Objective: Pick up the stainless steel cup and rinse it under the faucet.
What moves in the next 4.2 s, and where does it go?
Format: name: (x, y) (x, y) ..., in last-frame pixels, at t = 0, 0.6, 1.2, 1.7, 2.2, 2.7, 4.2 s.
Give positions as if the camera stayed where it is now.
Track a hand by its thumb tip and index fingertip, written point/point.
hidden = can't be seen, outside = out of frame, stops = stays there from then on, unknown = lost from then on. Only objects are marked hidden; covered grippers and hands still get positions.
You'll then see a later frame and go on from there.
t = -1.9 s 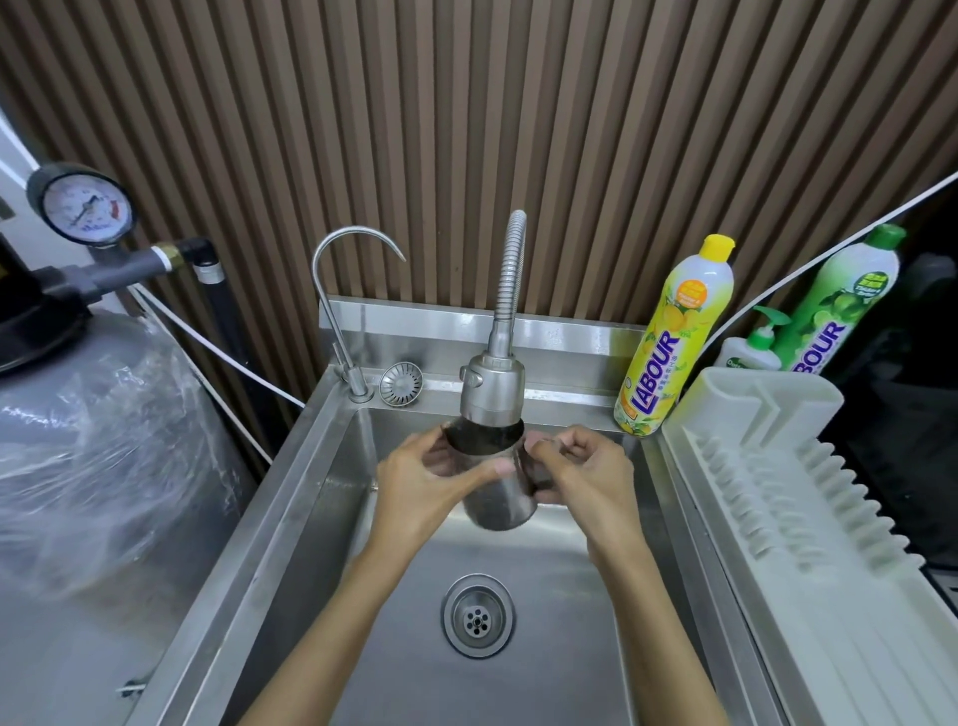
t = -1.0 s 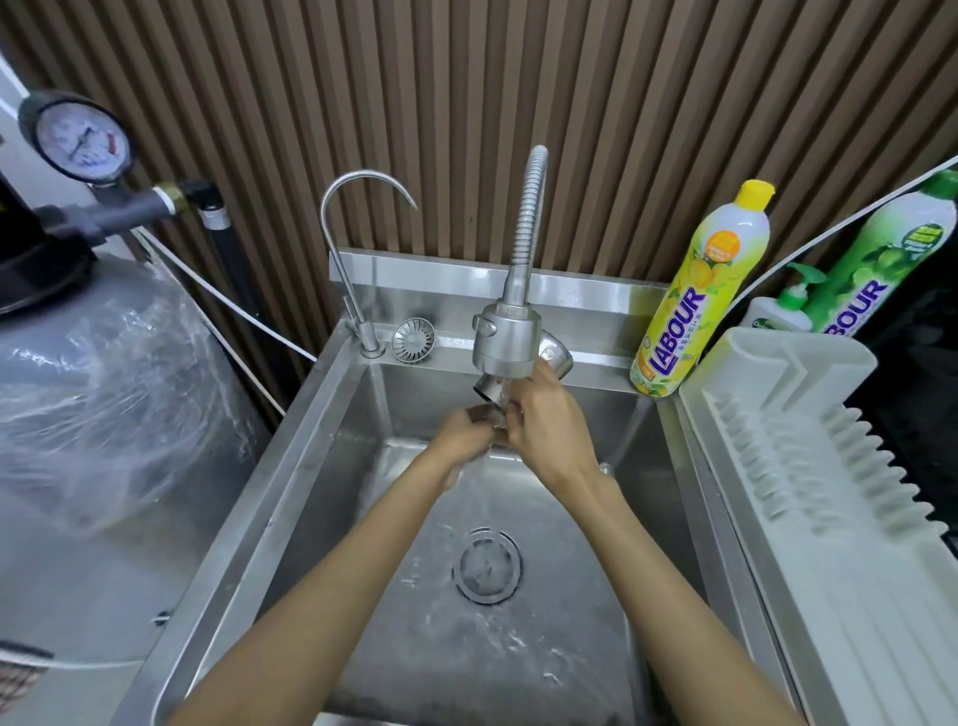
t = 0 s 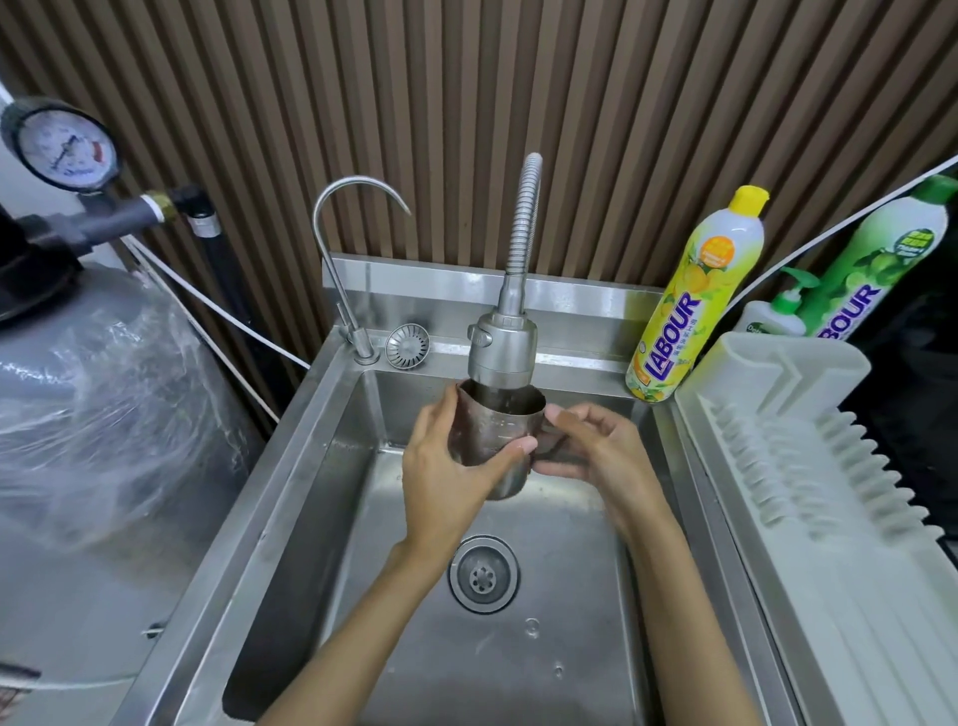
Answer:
stainless steel cup with handle: (498, 437) (489, 413) (505, 399) (508, 448) (485, 408) (505, 403) (528, 449)
left hand: (536, 441)/(473, 384) (528, 440)/(467, 355) (530, 439)/(496, 372) (539, 444)/(496, 417) (526, 436)/(467, 354) (540, 440)/(500, 385) (533, 441)/(519, 420)
right hand: (544, 414)/(553, 431) (530, 414)/(539, 428) (549, 403)/(563, 414) (543, 406)/(562, 426) (531, 417)/(532, 430) (552, 400)/(555, 403) (557, 398)/(573, 415)

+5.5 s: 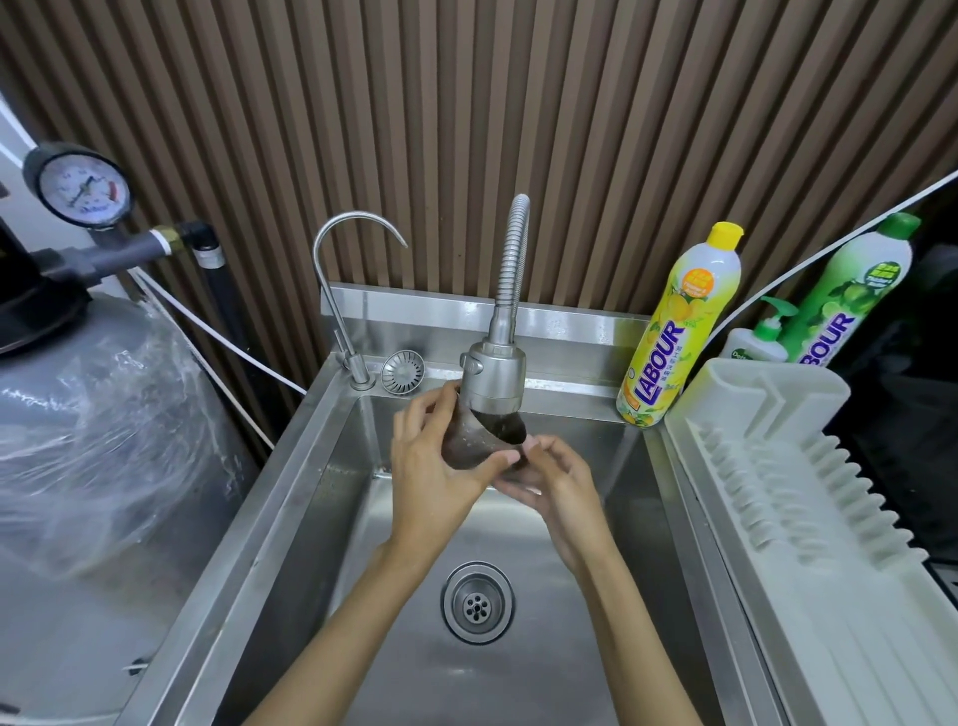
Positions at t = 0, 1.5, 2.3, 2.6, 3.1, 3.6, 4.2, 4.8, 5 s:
stainless steel cup with handle: (479, 434) (499, 417) (503, 426) (481, 429) (518, 461) (466, 420) (503, 424) (516, 392) (509, 410)
left hand: (525, 450)/(458, 376) (531, 459)/(486, 387) (530, 471)/(498, 415) (519, 453)/(471, 371) (527, 468)/(508, 434) (513, 441)/(468, 364) (524, 462)/(507, 428) (507, 455)/(503, 446) (522, 472)/(510, 435)
right hand: (520, 440)/(517, 455) (541, 425)/(558, 434) (543, 431)/(559, 438) (519, 438)/(528, 448) (541, 431)/(563, 448) (508, 430)/(516, 446) (525, 415)/(525, 404) (506, 424)/(496, 401) (515, 414)/(516, 402)

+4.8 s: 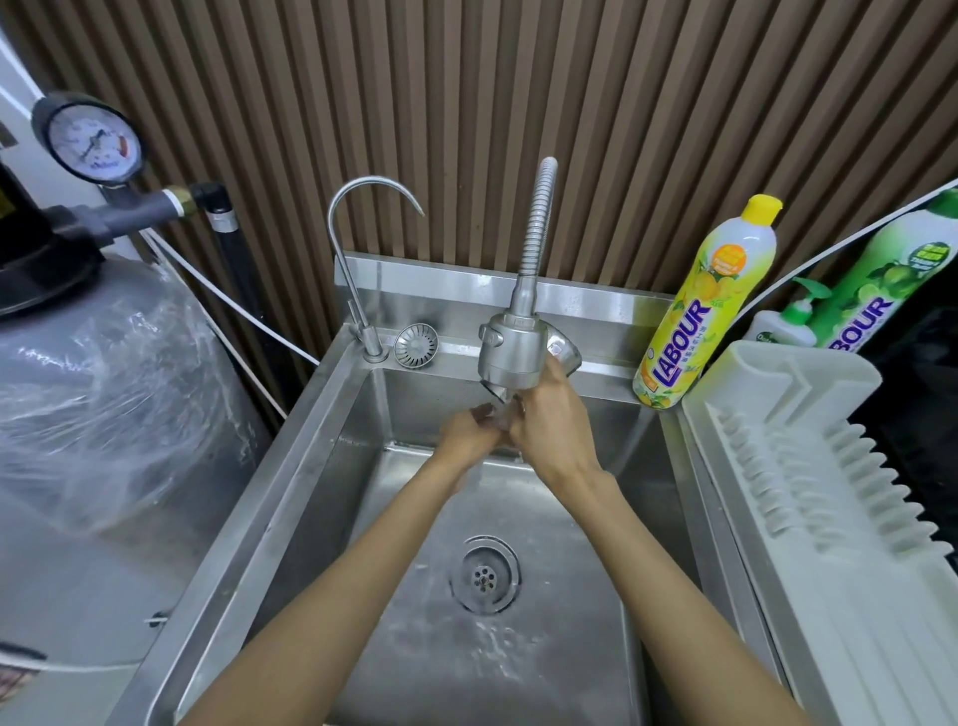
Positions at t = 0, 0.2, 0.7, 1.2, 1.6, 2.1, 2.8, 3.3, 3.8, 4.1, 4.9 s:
stainless steel cup with handle: (533, 368) (526, 387) (499, 411) (532, 426) (491, 422) (510, 388) (533, 432) (486, 417) (511, 388) (491, 406) (491, 400)
left hand: (522, 432)/(517, 423) (537, 450)/(525, 412) (535, 440)/(489, 362) (542, 452)/(516, 409) (536, 424)/(472, 357) (537, 431)/(500, 359) (539, 459)/(516, 422) (530, 419)/(465, 354) (550, 432)/(503, 362) (536, 425)/(473, 348) (527, 421)/(472, 339)
right hand: (522, 401)/(512, 377) (532, 391)/(533, 378) (541, 417)/(557, 430) (559, 404)/(575, 416) (541, 404)/(540, 423) (552, 396)/(565, 407) (555, 406)/(574, 419) (533, 406)/(536, 420) (557, 393)/(567, 402) (531, 410)/(537, 425) (530, 411)/(536, 426)

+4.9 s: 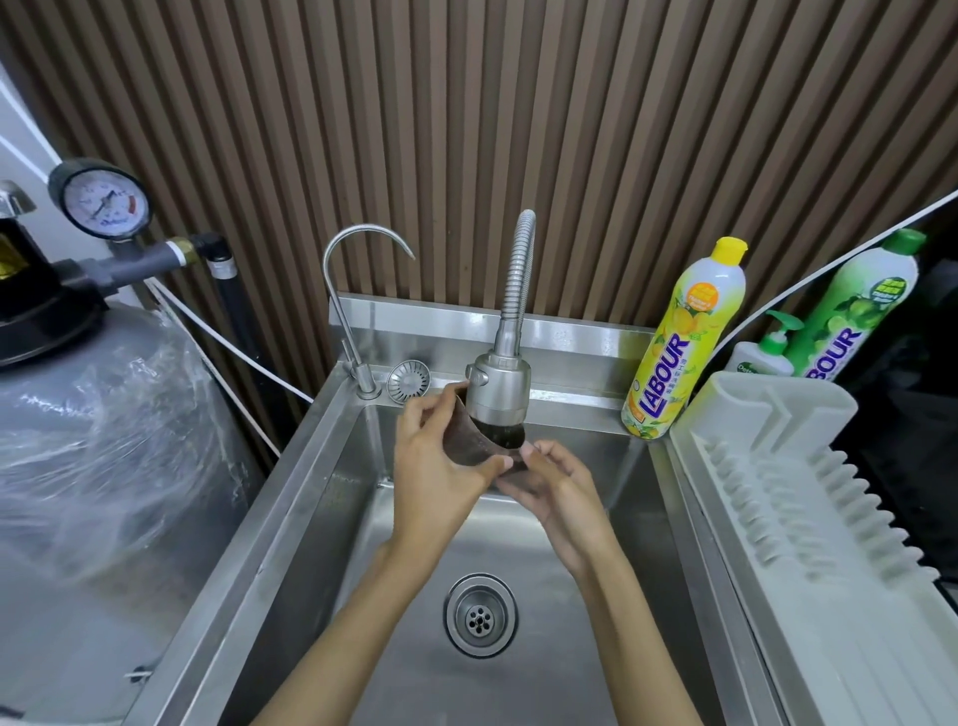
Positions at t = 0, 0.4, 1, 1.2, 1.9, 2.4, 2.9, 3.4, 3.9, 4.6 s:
stainless steel cup with handle: (479, 436) (520, 478) (477, 467) (512, 485) (492, 488) (492, 425) (516, 469) (467, 444) (501, 433) (517, 458)
left hand: (515, 456)/(460, 377) (527, 473)/(511, 448) (526, 461)/(474, 417) (517, 467)/(503, 449) (520, 458)/(485, 444) (527, 457)/(481, 390) (531, 482)/(503, 442) (520, 448)/(478, 379) (517, 474)/(498, 419) (516, 480)/(501, 431)
right hand: (518, 446)/(524, 460) (542, 436)/(563, 456) (522, 453)/(522, 470) (541, 438)/(558, 456) (533, 444)/(542, 465) (533, 429)/(544, 438) (540, 443)/(556, 457) (515, 444)/(519, 459) (540, 435)/(554, 443) (547, 444)/(563, 453)

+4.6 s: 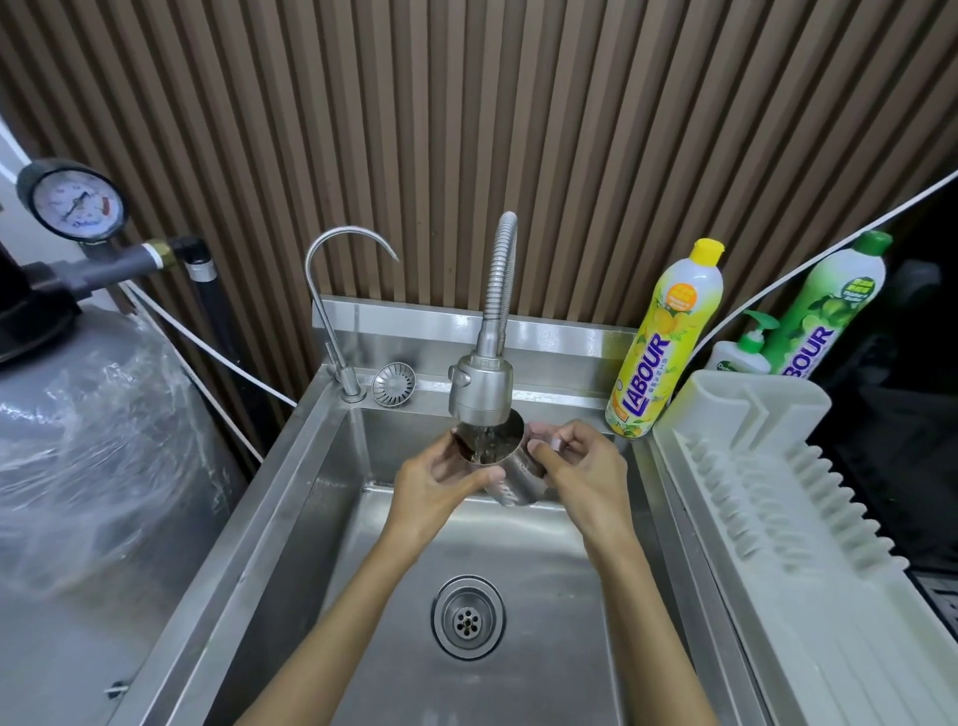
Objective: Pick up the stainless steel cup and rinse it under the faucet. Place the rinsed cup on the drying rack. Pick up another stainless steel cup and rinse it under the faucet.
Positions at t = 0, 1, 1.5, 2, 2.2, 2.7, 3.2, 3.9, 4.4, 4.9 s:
stainless steel cup with handle: (501, 458) (500, 451) (470, 467) (449, 481) (422, 461) (697, 429) (803, 475) (797, 484) stops
left hand: (501, 480)/(486, 431) (491, 478)/(483, 431) (451, 435)/(475, 474) (468, 516)/(447, 486) (454, 522)/(454, 476) (645, 460)/(665, 434) (807, 498)/(812, 439) (788, 498)/(810, 452) outside outside
right hand: (531, 443)/(547, 453) (524, 434)/(541, 447) (475, 471)/(453, 448) (426, 473)/(464, 439) (420, 486)/(446, 451) (694, 442)/(720, 392) (796, 495)/(821, 447) (821, 508)/(843, 442) outside outside

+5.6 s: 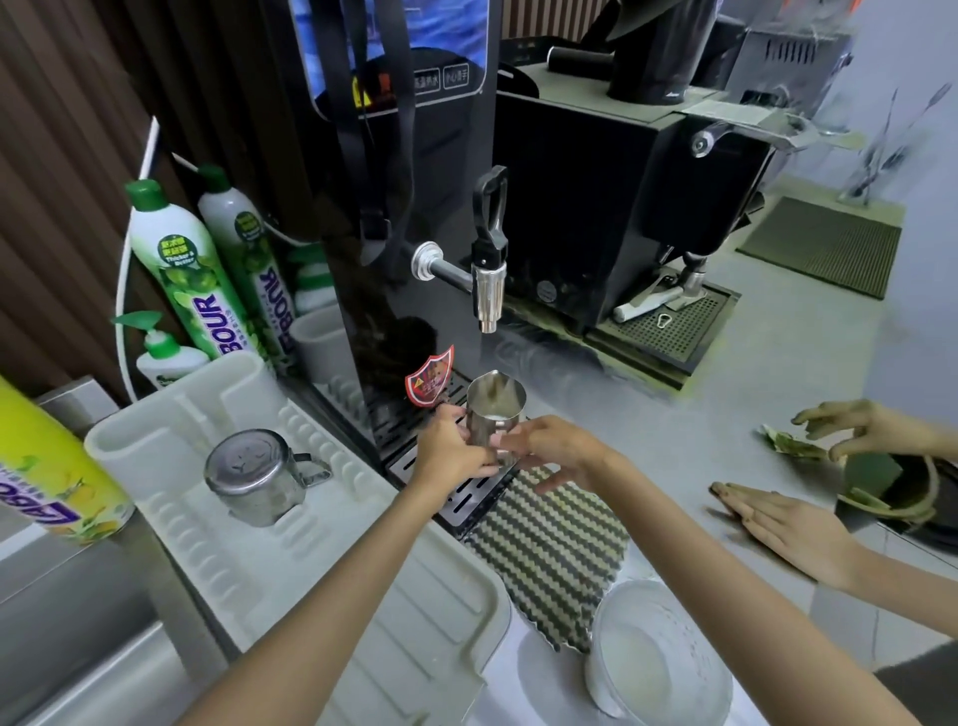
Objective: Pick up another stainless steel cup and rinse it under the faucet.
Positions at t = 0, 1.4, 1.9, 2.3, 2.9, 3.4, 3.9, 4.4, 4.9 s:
stainless steel cup with handle: (494, 415) outside outside outside outside outside outside outside outside
left hand: (503, 453)/(475, 414) outside outside outside outside outside outside outside outside
right hand: (490, 438)/(500, 440) outside outside outside outside outside outside outside outside

